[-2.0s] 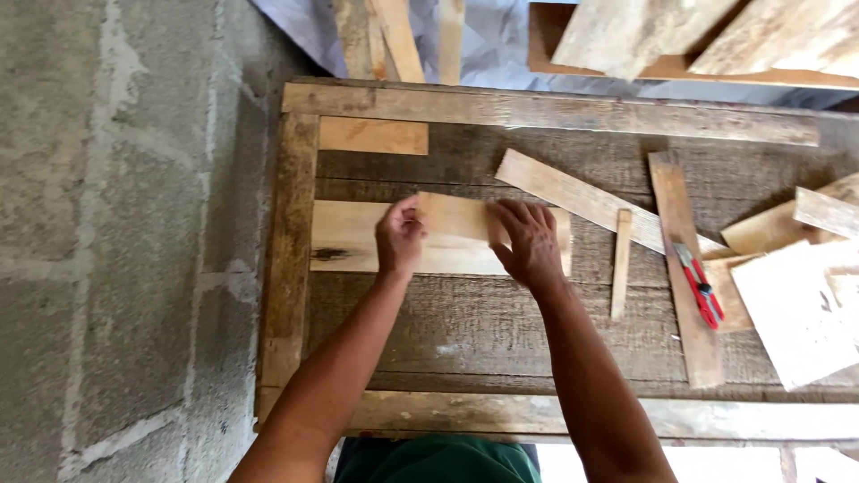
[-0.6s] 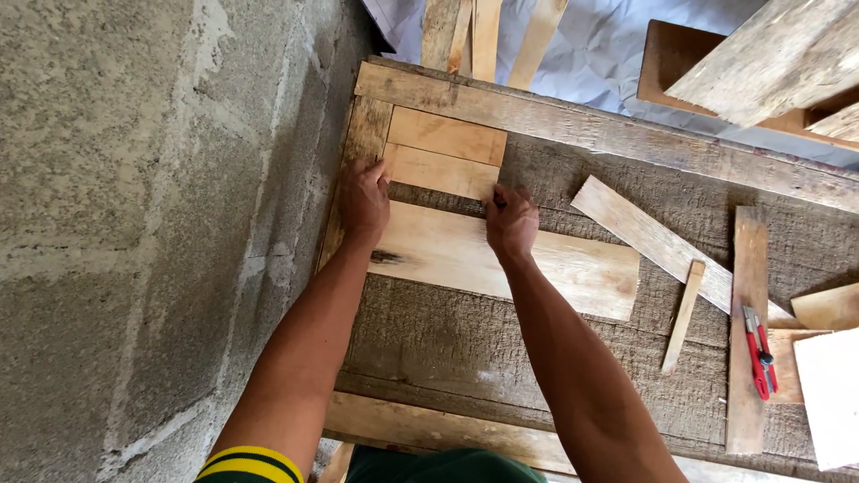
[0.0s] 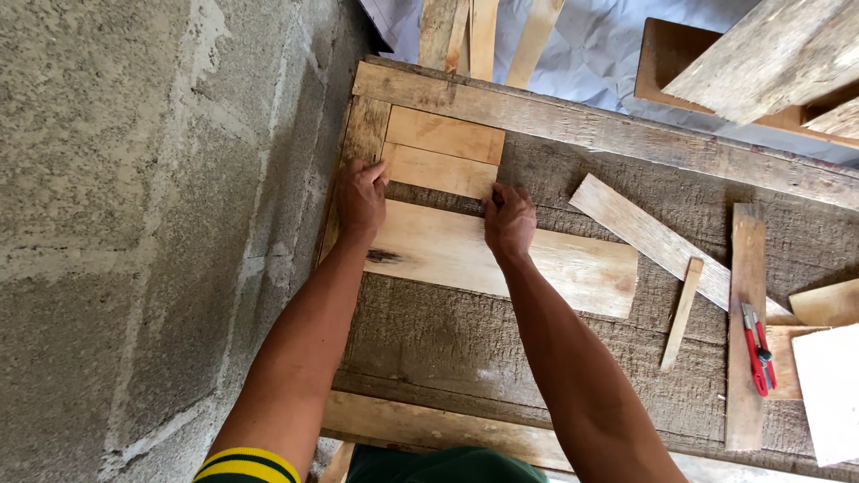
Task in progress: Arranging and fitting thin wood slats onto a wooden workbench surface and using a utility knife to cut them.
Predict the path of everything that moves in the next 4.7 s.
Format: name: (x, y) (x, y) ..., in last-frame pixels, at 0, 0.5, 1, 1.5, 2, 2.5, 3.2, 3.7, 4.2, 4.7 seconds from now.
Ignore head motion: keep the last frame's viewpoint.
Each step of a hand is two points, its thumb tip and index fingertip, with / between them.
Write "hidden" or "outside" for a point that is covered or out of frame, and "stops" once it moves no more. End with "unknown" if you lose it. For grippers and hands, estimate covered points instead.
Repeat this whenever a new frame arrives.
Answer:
long wide plank with dark knot: (491, 259) (491, 259) (495, 261) (505, 253) (504, 250) (504, 252) (502, 245) stops
long pale wood strip: (674, 252) (674, 252) (674, 252) (674, 252) (674, 252) (679, 259) (640, 337) (624, 333) stops
left hand: (379, 178)/(384, 164) (381, 183)/(381, 164) (359, 213)/(366, 201) (365, 231)/(369, 210) (373, 234)/(374, 210) (400, 273)/(374, 203) (402, 259)/(371, 205) stops
right hand: (483, 201)/(496, 189) (484, 203)/(500, 190) (498, 311)/(491, 235) (496, 301)/(492, 227) (498, 299)/(492, 224) (601, 217)/(610, 175) (602, 290)/(599, 285) (625, 265)/(638, 266) (630, 262)/(639, 259) (629, 262)/(636, 258)

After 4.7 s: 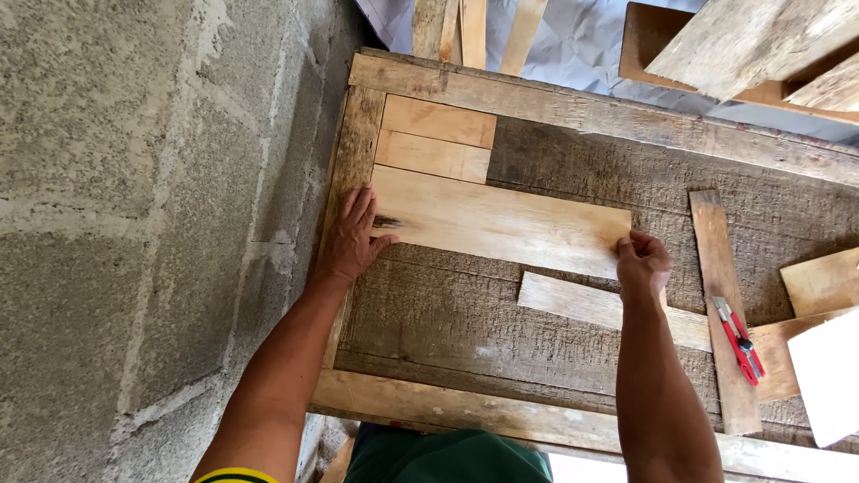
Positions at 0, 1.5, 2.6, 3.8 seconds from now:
thin narrow wood stick: (663, 298) (663, 298) (663, 298) (716, 330)
wide rectangular pale wood sheet: (829, 376) (829, 376) outside (538, 310)
left hand: (397, 238)/(373, 188) (540, 335)/(526, 293) (627, 377)/(599, 331) (505, 307)/(510, 305)
right hand: (622, 240)/(629, 236) (754, 390)/(793, 380) outside (709, 352)/(720, 343)

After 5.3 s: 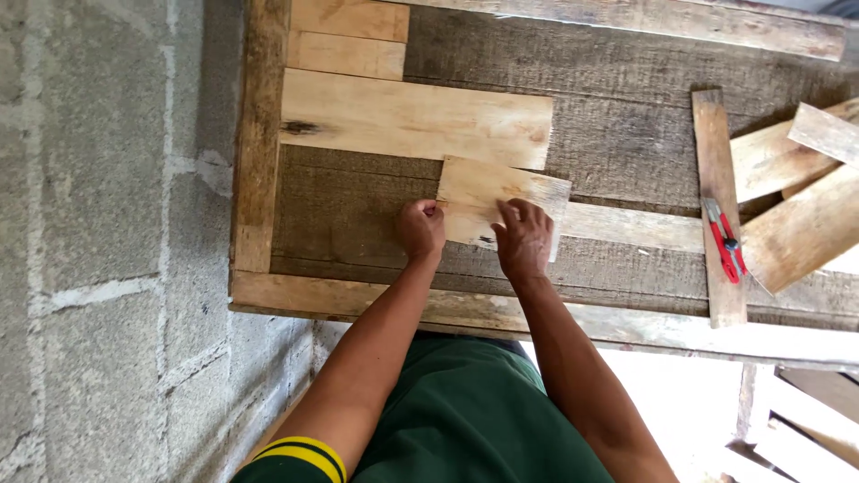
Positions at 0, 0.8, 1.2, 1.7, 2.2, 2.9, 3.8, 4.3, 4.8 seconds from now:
red utility knife: (725, 241) (725, 241) (725, 241) (725, 241) (725, 241) (725, 241) (725, 241) (720, 234) (579, 254)
left hand: (437, 206)/(434, 203) (448, 213)/(438, 213) (449, 210)/(439, 210) (449, 211)/(439, 214) (449, 210)/(439, 213) (443, 212)/(435, 201) (525, 256)/(534, 223) stops
right hand: (496, 224)/(498, 209) (554, 228)/(559, 220) (547, 224)/(551, 221) (547, 226)/(550, 226) (545, 230)/(546, 227) (548, 226)/(547, 230) (701, 249)/(725, 236) (702, 252)/(729, 246) (568, 278)/(576, 244)

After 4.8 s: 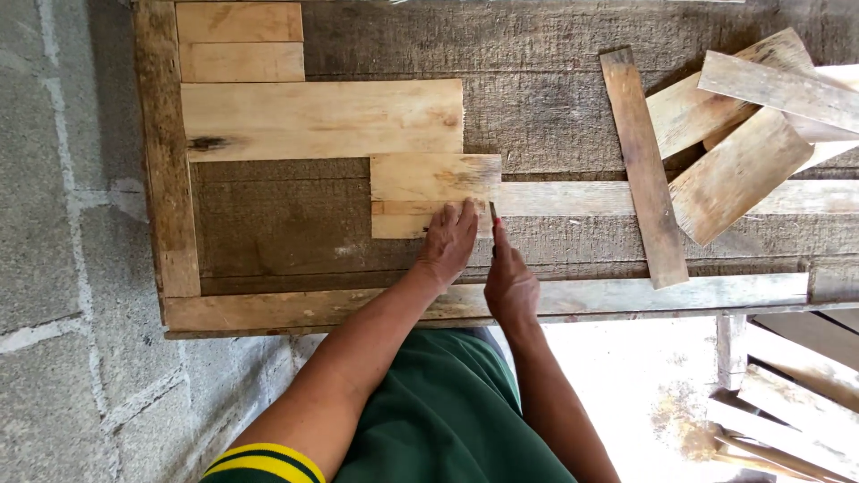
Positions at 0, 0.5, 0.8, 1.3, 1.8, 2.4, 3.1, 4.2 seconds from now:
thin narrow wood stick: (427, 208) (428, 207) (429, 208) (427, 207) (426, 207) (464, 204) (476, 198) (478, 196)
left hand: (462, 241)/(472, 208) (465, 236)/(473, 203) (460, 235)/(473, 203) (464, 236)/(472, 204) (453, 223)/(460, 205) (461, 191)/(457, 184) (479, 263)/(474, 191) (477, 263)/(477, 188)

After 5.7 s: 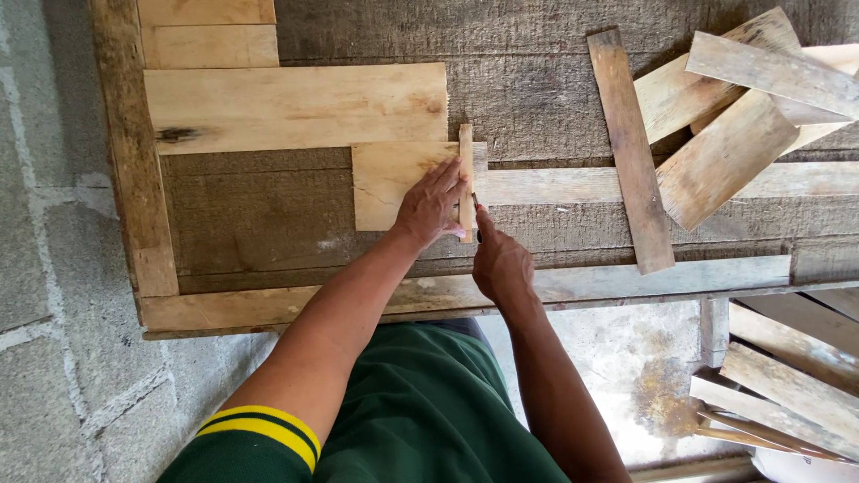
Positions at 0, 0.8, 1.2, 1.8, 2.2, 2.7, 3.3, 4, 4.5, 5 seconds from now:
red utility knife: (479, 219) (479, 217) (480, 217) (479, 217) (479, 216) (479, 232) (491, 249) (478, 170) (478, 191) (478, 226)
left hand: (460, 241)/(467, 175) (461, 240)/(468, 173) (461, 240)/(468, 173) (463, 235)/(467, 174) (462, 227)/(466, 173) (462, 224)/(465, 176) (464, 233)/(463, 177) (459, 224)/(465, 170) stops
right hand: (486, 244)/(484, 210) (487, 243)/(484, 208) (487, 243)/(485, 209) (488, 244)/(484, 210) (484, 249)/(484, 210) (486, 272)/(486, 230) (491, 276)/(496, 240) (480, 197)/(484, 160) (482, 217)/(481, 184) (483, 256)/(484, 222)

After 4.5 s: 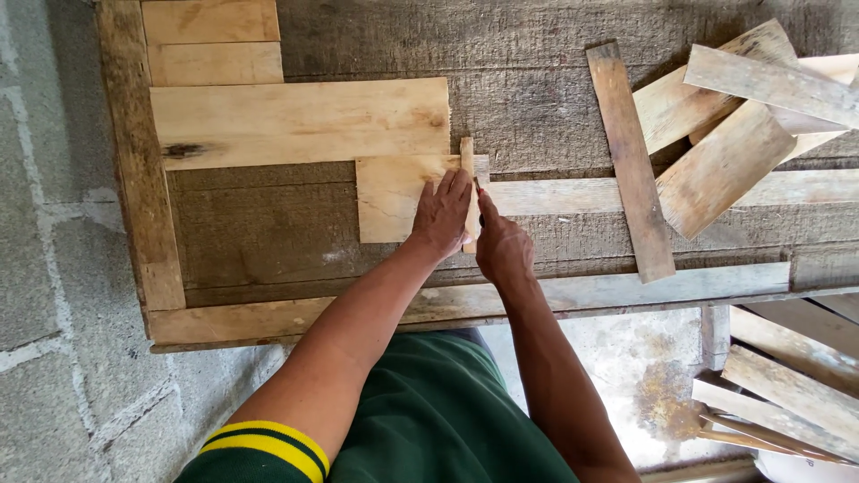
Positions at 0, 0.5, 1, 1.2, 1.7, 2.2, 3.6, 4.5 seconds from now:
red utility knife: (481, 200) (481, 235) (484, 271) (493, 232) (479, 177) (481, 202) (483, 213) (497, 238)
right hand: (485, 226)/(483, 194) (487, 264)/(487, 231) (488, 299)/(491, 266) (492, 259)/(499, 222) (483, 205)/(484, 170) (483, 230)/(482, 194) (490, 243)/(488, 207) (499, 263)/(504, 229)

